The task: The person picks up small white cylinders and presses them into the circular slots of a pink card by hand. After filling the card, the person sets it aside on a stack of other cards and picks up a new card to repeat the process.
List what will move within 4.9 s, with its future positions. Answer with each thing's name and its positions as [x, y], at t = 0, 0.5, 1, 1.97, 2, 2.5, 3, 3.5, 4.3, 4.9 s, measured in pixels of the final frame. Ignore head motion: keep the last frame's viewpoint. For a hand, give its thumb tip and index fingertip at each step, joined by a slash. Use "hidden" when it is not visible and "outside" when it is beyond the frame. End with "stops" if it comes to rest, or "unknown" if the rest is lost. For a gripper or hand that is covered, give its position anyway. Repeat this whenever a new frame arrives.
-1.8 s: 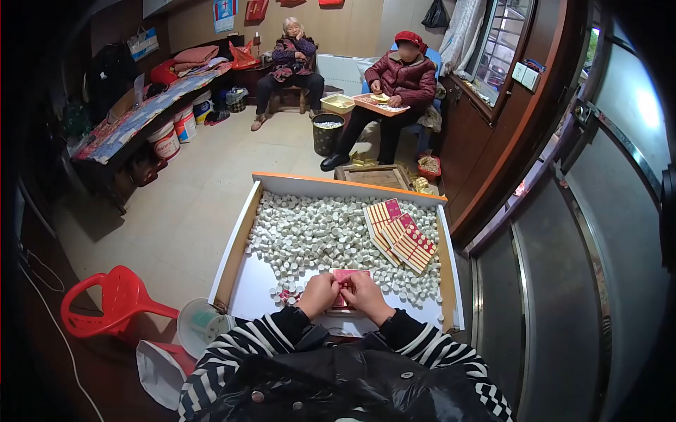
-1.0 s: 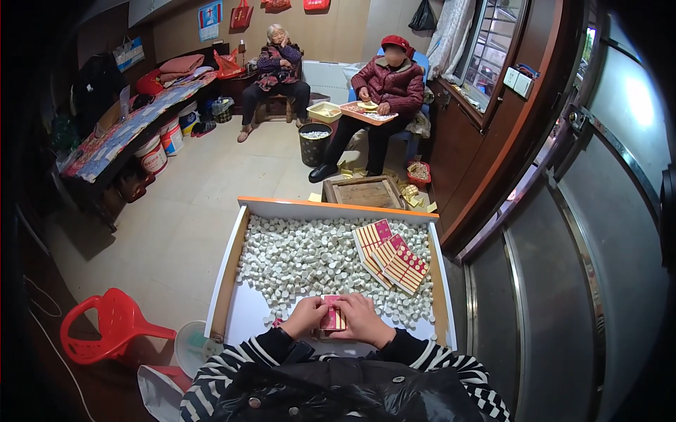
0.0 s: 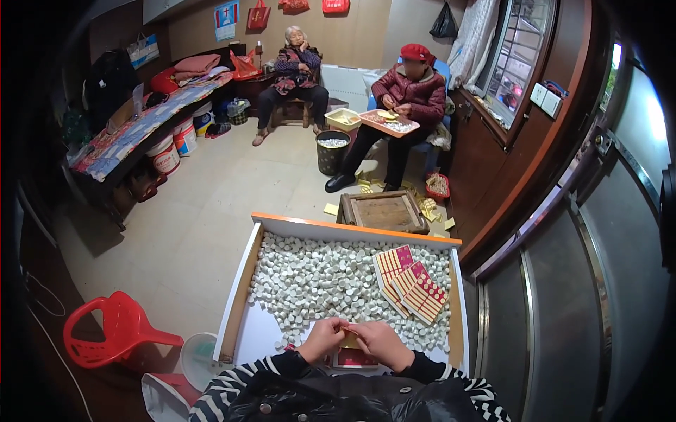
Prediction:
pink sticker card with yellow backing: [350, 335] [355, 321] [355, 318] [356, 327] [356, 327] [348, 330] [346, 330] [350, 329] [353, 326] [346, 339]
left hand: [344, 329]/[348, 325] [349, 317]/[353, 316] [346, 312]/[351, 313] [351, 319]/[351, 320] [351, 319]/[351, 320] [330, 318]/[332, 317] [322, 327]/[318, 322] [345, 323]/[342, 318] [347, 319]/[348, 312] [327, 319]/[333, 321]
right hand: [355, 339]/[351, 328] [368, 325]/[365, 316] [367, 324]/[365, 315] [360, 320]/[361, 316] [360, 319]/[361, 315] [352, 324]/[353, 321] [349, 323]/[351, 320] [352, 325]/[353, 321] [351, 318]/[349, 316] [344, 348]/[345, 324]

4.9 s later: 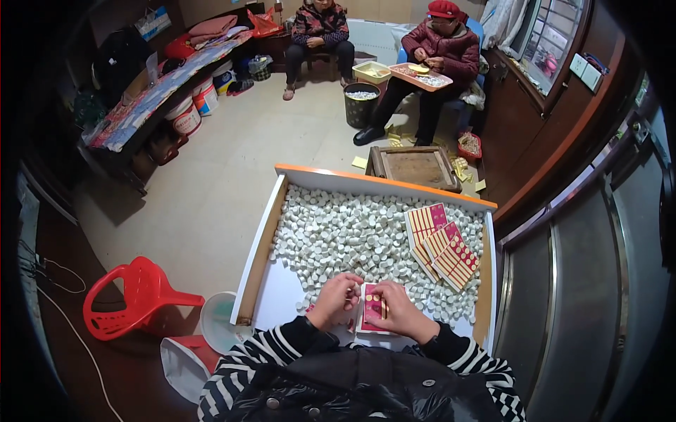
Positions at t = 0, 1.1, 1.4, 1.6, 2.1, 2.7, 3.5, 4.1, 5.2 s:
pink sticker card with yellow backing: [374, 306] [377, 289] [381, 293] [380, 292] [388, 290] [393, 289] [390, 289] [390, 302] [371, 297]
left hand: [353, 281]/[361, 283] [371, 288]/[373, 282] [374, 286]/[379, 288] [374, 282]/[382, 284] [374, 281]/[379, 280] [381, 285]/[391, 281] [382, 281]/[384, 278] [377, 286]/[382, 287] [335, 296]/[330, 290]
right hand: [371, 316]/[374, 288] [385, 292]/[385, 284] [390, 289]/[389, 281] [390, 296]/[386, 286] [399, 289]/[398, 275] [404, 279]/[401, 268] [392, 283]/[390, 278] [396, 294]/[395, 281] [369, 292]/[373, 282]

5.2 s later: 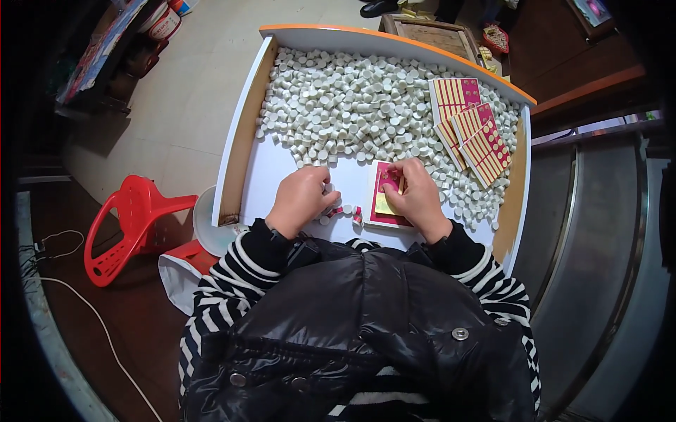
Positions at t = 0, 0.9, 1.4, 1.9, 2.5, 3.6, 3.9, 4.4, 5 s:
pink sticker card with yellow backing: [389, 194] [394, 195] [391, 194] [399, 195] [407, 198] [394, 195] [398, 194] [408, 198] [413, 197]
small white cylinder: hidden hidden hidden [379, 170] [392, 176] hidden hidden hidden hidden
small white cylinder: hidden hidden hidden hidden hidden hidden [381, 178] [398, 180] [398, 170]
left hand: [333, 191]/[326, 181] [352, 197]/[351, 185] [367, 200]/[367, 190] [387, 171]/[390, 170] [396, 182]/[396, 169] [357, 205]/[362, 201] [384, 185]/[382, 176] [398, 185]/[399, 175] [398, 179]/[401, 163]
right hand: [387, 185]/[393, 170] [393, 184]/[397, 173] [391, 182]/[395, 174] [403, 183]/[406, 181] [408, 182]/[399, 179] [402, 190]/[405, 173] [405, 184]/[410, 175] [405, 174]/[407, 167] [414, 177]/[403, 171]

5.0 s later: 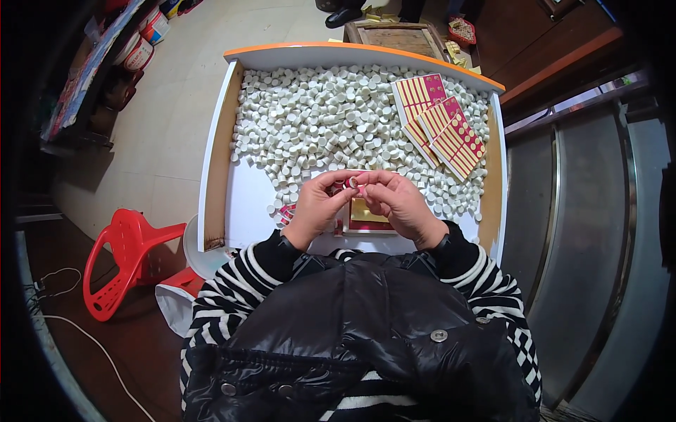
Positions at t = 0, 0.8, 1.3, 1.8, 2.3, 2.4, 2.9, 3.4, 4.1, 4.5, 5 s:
pink sticker card with yellow backing: [369, 207] [366, 204] [373, 208] [372, 204] [357, 218] [355, 218] [371, 219] [372, 208] [358, 208] [359, 209] [366, 212]
small white cylinder: hidden hidden hidden hidden hidden hidden hidden hidden hidden [321, 200] [345, 187]
left hand: [354, 190]/[357, 175] [348, 182]/[350, 159] [333, 175]/[336, 175] [349, 192]/[358, 184] [342, 193]/[348, 184] [346, 194]/[349, 185] [359, 196]/[359, 195] [360, 186]/[359, 185] [305, 212]/[302, 203] [319, 205]/[318, 199] [349, 190]/[346, 181]
right hand: [367, 188]/[356, 182] [358, 198]/[355, 181] [378, 199]/[383, 183] [371, 200]/[371, 195] [379, 204]/[366, 197] [378, 208]/[365, 199] [375, 194]/[374, 189] [372, 192]/[372, 178] [363, 191]/[360, 181] [359, 192]/[360, 182] [356, 188]/[359, 181]

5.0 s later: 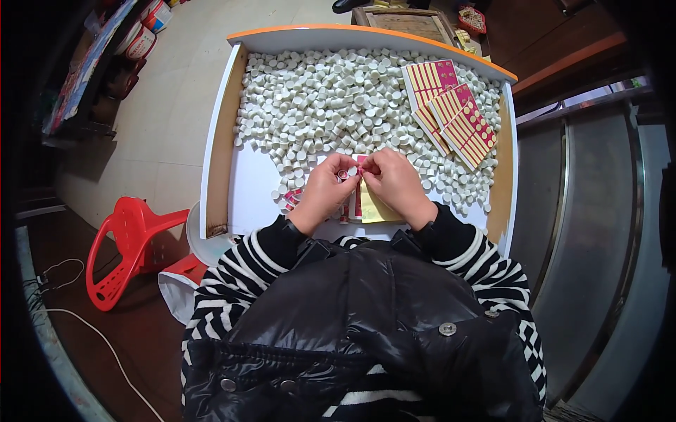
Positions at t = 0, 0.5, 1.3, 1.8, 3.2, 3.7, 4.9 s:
pink sticker card with yellow backing: [375, 198] [381, 191] [379, 195] [371, 193] [387, 194] stops
left hand: [357, 175]/[354, 165] [360, 176]/[359, 166] [361, 172]/[362, 165] [336, 205]/[338, 202] [368, 172]/[370, 165] [374, 178]/[373, 164] [379, 200]/[387, 190]
right hand: [365, 173]/[368, 166] [379, 170]/[377, 170] [375, 178]/[369, 169] [377, 176]/[375, 164] [387, 171]/[384, 170] [382, 173]/[373, 171] [389, 174]/[388, 160]

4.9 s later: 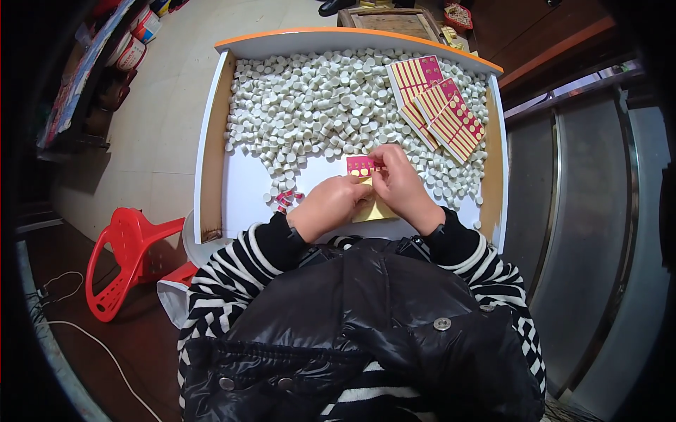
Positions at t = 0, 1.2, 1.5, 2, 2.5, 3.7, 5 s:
pink sticker card with yellow backing: [372, 194] [312, 202] [429, 139] [524, 138] [542, 151] hidden hidden
full pink sticker card: [362, 165] [362, 165] [362, 165] [362, 165] [362, 165] [362, 165] [376, 190]
left hand: [366, 199]/[373, 189] [149, 266]/[151, 264] [127, 196]/[124, 185] [390, 152]/[388, 139] [437, 173]/[436, 161] [512, 220]/[509, 214] [375, 156]/[377, 134]
right hand: [375, 173]/[373, 159] [312, 189]/[317, 180] [440, 128]/[443, 124] [535, 128]/[535, 120] [551, 148]/[556, 138] [545, 255]/[547, 256] [401, 157]/[404, 134]

